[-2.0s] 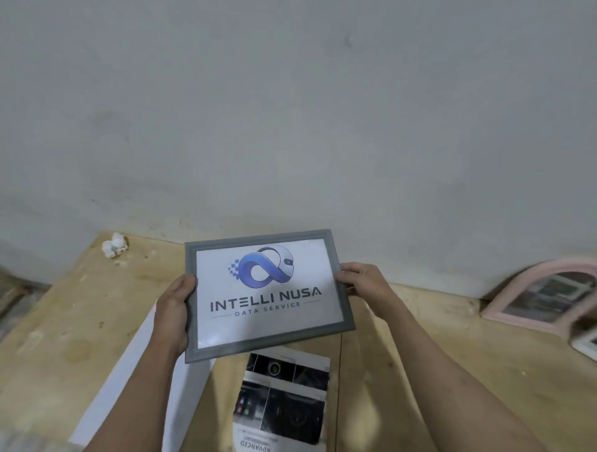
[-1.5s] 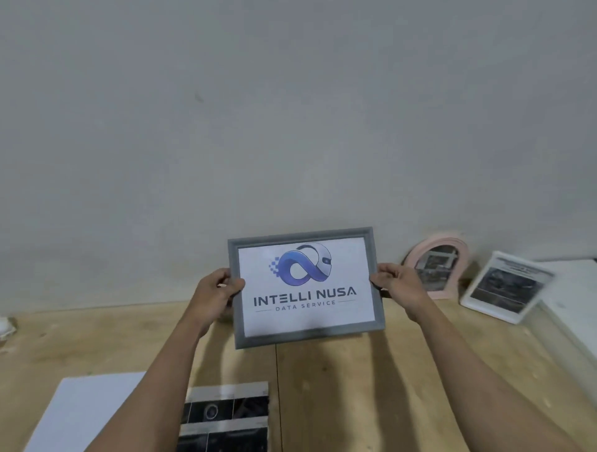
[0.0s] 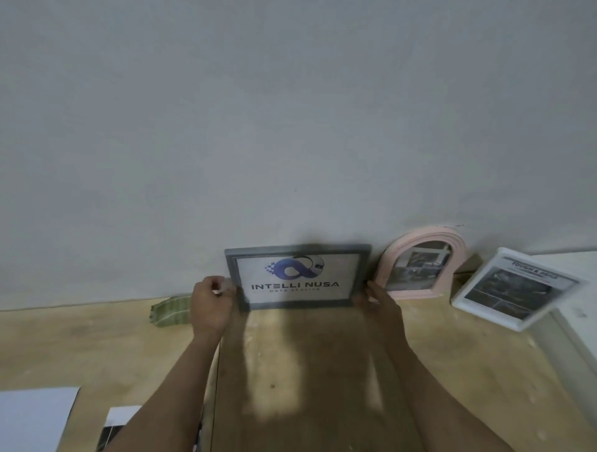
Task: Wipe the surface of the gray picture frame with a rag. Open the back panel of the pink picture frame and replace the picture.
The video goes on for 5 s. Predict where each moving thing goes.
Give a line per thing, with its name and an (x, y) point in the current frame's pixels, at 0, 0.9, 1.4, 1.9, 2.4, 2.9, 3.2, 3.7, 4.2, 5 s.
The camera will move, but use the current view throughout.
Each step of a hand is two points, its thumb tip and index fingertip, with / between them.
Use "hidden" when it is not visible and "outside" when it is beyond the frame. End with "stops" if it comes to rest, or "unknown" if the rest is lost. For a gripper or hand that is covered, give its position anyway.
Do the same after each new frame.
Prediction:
pink arched picture frame: (420, 265) (422, 266) (421, 282) (387, 356) (353, 426) outside outside outside outside outside
brown arched back panel: hidden hidden hidden (403, 363) (359, 445) outside outside outside outside outside
arched picture with plain white back: (420, 267) (424, 267) (428, 284) hidden hidden hidden hidden outside stops
left hand: (232, 284)/(230, 283) (405, 262)/(399, 267) (403, 270)/(405, 277) (389, 363)/(392, 363) (281, 433)/(302, 442) outside outside outside outside outside
right hand: (357, 298)/(364, 287) (462, 268)/(471, 260) (468, 282)/(471, 278) (424, 411)/(433, 411) outside/(417, 447) outside outside outside outside outside

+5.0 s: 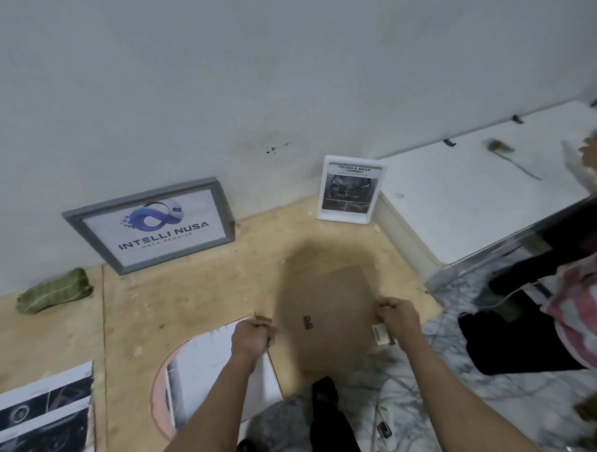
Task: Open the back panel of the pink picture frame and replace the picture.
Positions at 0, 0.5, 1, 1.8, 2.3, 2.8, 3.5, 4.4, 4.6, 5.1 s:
brown arched back panel: (331, 318) (347, 307) stops
arched picture with plain white back: (216, 377) (216, 377) (216, 377) (211, 382) (212, 385) (198, 399) (175, 399) outside outside outside
left hand: (268, 340)/(274, 338) (293, 321)/(303, 324) (196, 368)/(200, 380) (175, 391)/(167, 396) (161, 405)/(159, 408) (144, 434)/(145, 437) (117, 420)/(123, 424) outside outside outside
right hand: (380, 310)/(375, 306) (399, 299)/(390, 292) (282, 340)/(282, 347) (261, 373)/(261, 363) (266, 354)/(269, 360) (236, 359)/(238, 355) (215, 395)/(231, 382) outside outside outside

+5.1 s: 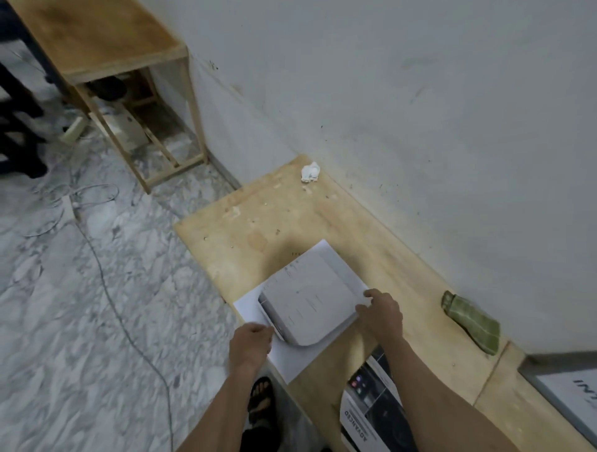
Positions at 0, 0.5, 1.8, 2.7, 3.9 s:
arched car brochure picture: (378, 410) (389, 413) outside outside outside
left hand: (270, 331)/(272, 342) (350, 434)/(344, 438) outside outside outside
right hand: (360, 306)/(364, 293) (417, 399)/(423, 378) outside outside outside

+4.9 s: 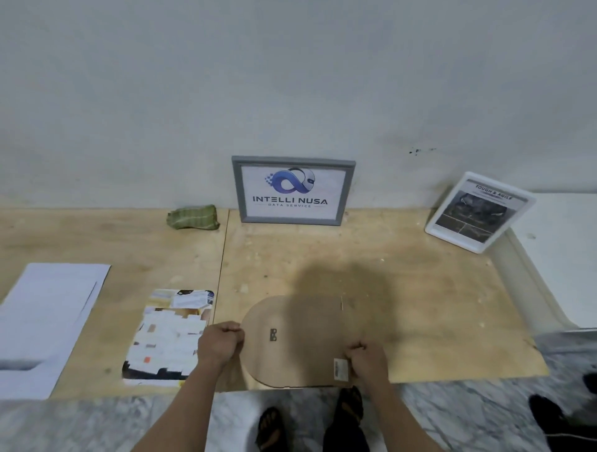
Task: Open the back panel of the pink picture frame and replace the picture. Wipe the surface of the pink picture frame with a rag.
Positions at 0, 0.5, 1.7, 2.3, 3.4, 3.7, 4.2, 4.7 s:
pink arched picture frame: (303, 342) (297, 341) (292, 317) (289, 308) (322, 336) (250, 322) (172, 330) (106, 329)
brown arched back panel: (296, 341) (296, 341) (292, 316) (289, 309) hidden hidden hidden hidden
arched car brochure picture: hidden hidden hidden hidden hidden (251, 318) (171, 325) (106, 322)
left hand: (243, 337)/(244, 330) (242, 335)/(244, 333) (257, 319)/(252, 312) (267, 346)/(248, 305) (249, 273)/(274, 301) (202, 342)/(213, 331) (112, 361)/(127, 349) (46, 344)/(56, 329)
right hand: (349, 355)/(344, 353) (350, 354)/(345, 351) (328, 338)/(331, 335) (317, 355)/(331, 334) (288, 345)/(291, 341) (263, 351)/(282, 288) (240, 300)/(241, 327) (156, 295)/(157, 324)

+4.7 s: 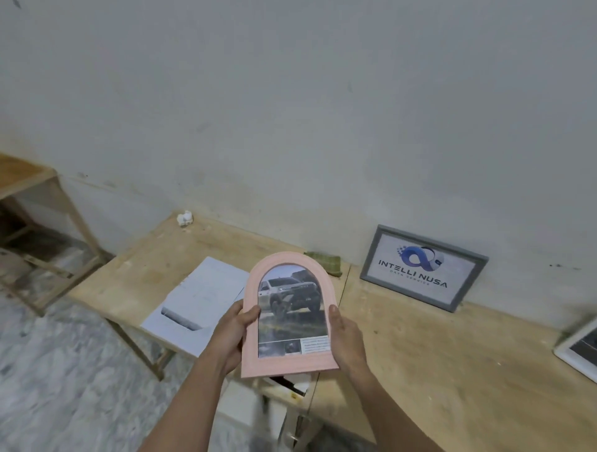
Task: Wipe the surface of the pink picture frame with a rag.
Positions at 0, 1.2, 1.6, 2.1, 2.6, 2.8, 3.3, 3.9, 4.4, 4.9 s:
pink arched picture frame: (290, 315) (282, 273) (280, 273) (280, 277) (245, 281) (235, 262) (239, 271) (208, 261) (254, 267) (254, 273)
arched car brochure picture: (292, 310) (282, 271) (278, 270) (277, 276) (243, 279) (232, 259) (237, 272) (208, 256) (254, 264) (253, 270)
green checked rag: (325, 263) (306, 233) (290, 270) (269, 223) (244, 237) (208, 248) (196, 227) (227, 305) (228, 223) (242, 208)
left hand: (258, 309)/(261, 302) (258, 270)/(259, 269) (256, 270)/(255, 267) (245, 260)/(249, 254) (198, 273)/(189, 249) (188, 259)/(177, 237) (189, 261)/(189, 244) (160, 258)/(158, 247) (205, 257)/(202, 240) (204, 263)/(201, 245)
right hand: (333, 304)/(318, 327) (315, 234)/(309, 230) (304, 273)/(294, 267) (291, 238)/(276, 211) (270, 250)/(245, 219) (230, 263)/(196, 238) (217, 228)/(188, 218) (250, 305)/(223, 292) (260, 238)/(226, 211) (280, 229)/(247, 195)

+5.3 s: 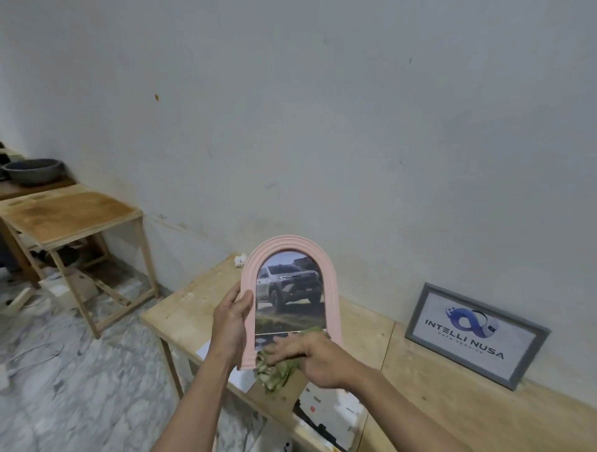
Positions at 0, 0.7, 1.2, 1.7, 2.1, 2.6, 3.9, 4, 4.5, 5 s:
pink arched picture frame: (290, 302) (296, 286) (279, 284) (276, 284) (278, 290) (300, 289) (279, 289) (296, 290) (285, 303) (291, 282)
arched car brochure picture: (289, 297) (295, 282) (279, 281) (275, 280) (278, 288) (296, 287) (278, 285) (295, 286) (284, 299) (290, 279)
green checked rag: (277, 367) (272, 319) (323, 331) (305, 281) (335, 350) (284, 242) (293, 290) (301, 235) (277, 344) (316, 307)
left hand: (250, 293)/(249, 278) (253, 278)/(263, 272) (241, 274)/(247, 267) (235, 276)/(238, 268) (238, 280)/(241, 271) (265, 273)/(268, 261) (242, 275)/(243, 268) (258, 273)/(260, 266) (249, 290)/(253, 285) (256, 274)/(255, 268)
right hand: (295, 358)/(269, 358) (272, 330)/(243, 313) (336, 330)/(312, 335) (324, 291)/(306, 271) (340, 341)/(312, 329) (299, 262)/(279, 232) (309, 291)/(288, 276) (318, 251)/(302, 229) (291, 337)/(270, 329) (323, 316)/(308, 299)

